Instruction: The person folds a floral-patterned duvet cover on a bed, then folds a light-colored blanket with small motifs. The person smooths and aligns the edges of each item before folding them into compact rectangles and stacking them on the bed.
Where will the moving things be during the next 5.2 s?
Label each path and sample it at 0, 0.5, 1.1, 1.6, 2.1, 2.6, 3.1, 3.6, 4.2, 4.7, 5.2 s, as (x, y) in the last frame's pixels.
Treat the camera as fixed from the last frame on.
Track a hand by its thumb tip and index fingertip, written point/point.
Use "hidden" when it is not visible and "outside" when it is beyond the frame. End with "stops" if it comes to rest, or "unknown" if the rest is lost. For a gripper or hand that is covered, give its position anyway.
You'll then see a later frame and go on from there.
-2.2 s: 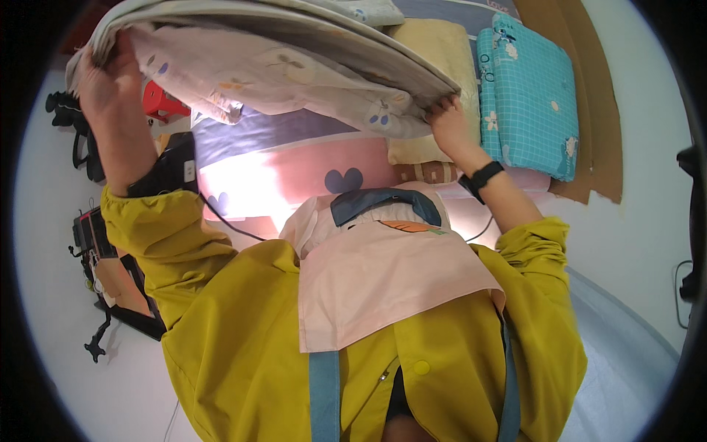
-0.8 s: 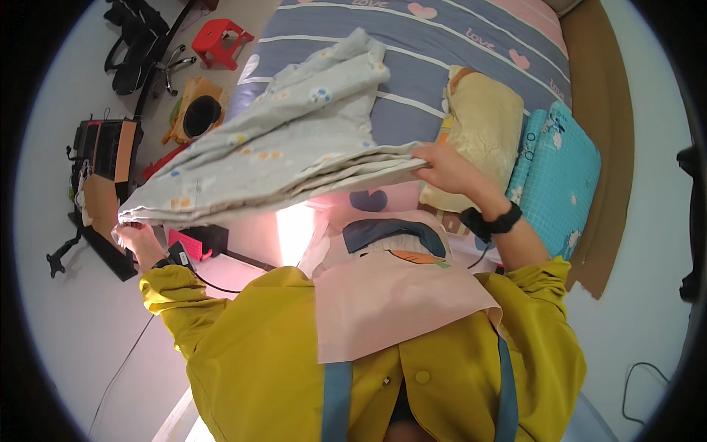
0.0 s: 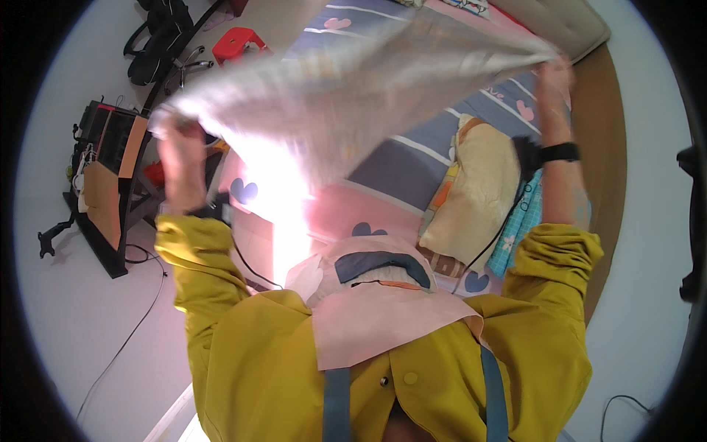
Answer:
light gray cherry-print blanket: (342, 94) (397, 82) (382, 159) (377, 178) (384, 153) (380, 161) (386, 164) (385, 151) (340, 176) (333, 128) (441, 160)
left hand: (176, 119)/(184, 113) (208, 163)/(216, 149) (250, 224)/(255, 220) (253, 263)/(255, 261) (243, 186)/(247, 187) (255, 216)/(259, 216) (231, 200)/(236, 201) (371, 204)/(365, 207) (234, 265)/(233, 242) (183, 133)/(185, 126) (248, 181)/(251, 170)
right hand: (544, 69)/(542, 69) (559, 192)/(562, 172) (494, 241)/(495, 234) (473, 283)/(471, 276) (487, 186)/(492, 174) (444, 233)/(446, 223) (446, 250)/(449, 242) (371, 228)/(369, 214) (424, 163)/(406, 164) (486, 77)/(483, 73) (543, 248)/(550, 238)

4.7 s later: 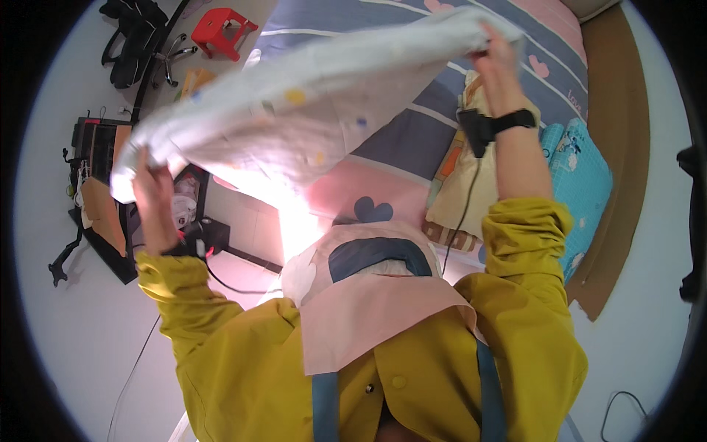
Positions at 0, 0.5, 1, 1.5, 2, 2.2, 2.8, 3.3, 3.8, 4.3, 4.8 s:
light gray cherry-print blanket: (309, 105) (435, 126) (422, 157) (442, 161) (456, 145) (463, 152) (461, 155) (446, 154) (393, 138) (362, 134) (363, 153)
left hand: (145, 153)/(147, 144) (223, 182)/(226, 168) (296, 173)/(303, 175) (435, 201)/(431, 204) (512, 217)/(503, 214) (516, 230)/(510, 227) (519, 224)/(504, 221) (508, 235)/(503, 224) (417, 198)/(419, 186) (294, 184)/(292, 185) (284, 183)/(283, 185)
right hand: (480, 26)/(476, 23) (559, 232)/(567, 218) (468, 252)/(467, 253) (497, 242)/(490, 235) (493, 240)/(501, 227) (517, 238)/(512, 229) (512, 248)/(514, 234) (546, 173)/(531, 170) (469, 108)/(473, 94) (351, 162)/(355, 158) (404, 190)/(410, 186)

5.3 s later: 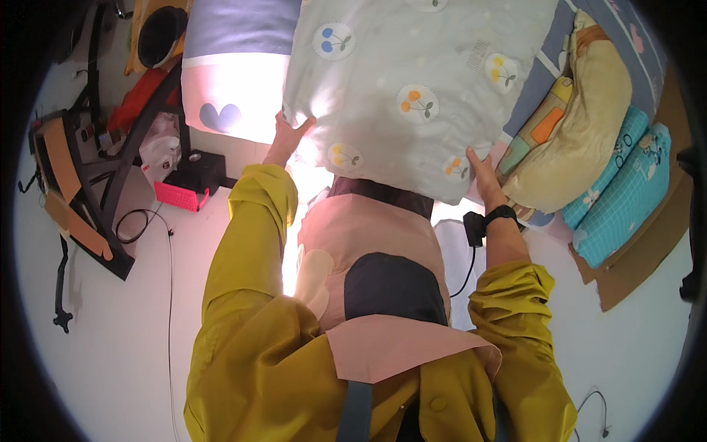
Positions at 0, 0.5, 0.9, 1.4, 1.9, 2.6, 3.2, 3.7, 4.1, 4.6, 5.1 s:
light gray cherry-print blanket: (409, 77) (407, 76) (417, 98) (470, 135) (393, 425) (481, 117) (473, 110) (474, 109) (462, 118) (448, 115) (439, 112)
left hand: (312, 119)/(286, 113) (321, 120)/(326, 119) (345, 95)/(358, 94) (366, 151)/(390, 140) (198, 318)/(229, 258) (328, 197)/(331, 195) (339, 127)/(343, 128) (308, 135)/(313, 140) (318, 123)/(305, 121) (328, 131)/(325, 133) (321, 128)/(329, 126)
right hand: (468, 147)/(473, 144) (467, 185)/(453, 194) (449, 194)/(402, 200) (544, 209)/(510, 173) unknown

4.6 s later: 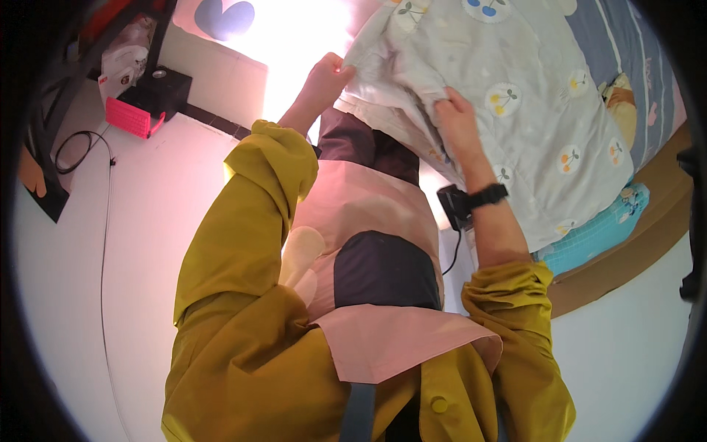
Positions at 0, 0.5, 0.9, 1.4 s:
light gray cherry-print blanket: (497, 105) (497, 100) (494, 111) (493, 124)
left hand: (354, 71)/(345, 72) (353, 64)/(356, 66) (367, 73)/(365, 71) (355, 67)/(355, 70)
right hand: (437, 103)/(430, 91) (396, 110)/(394, 102) (473, 151)/(485, 138) (528, 226)/(535, 231)

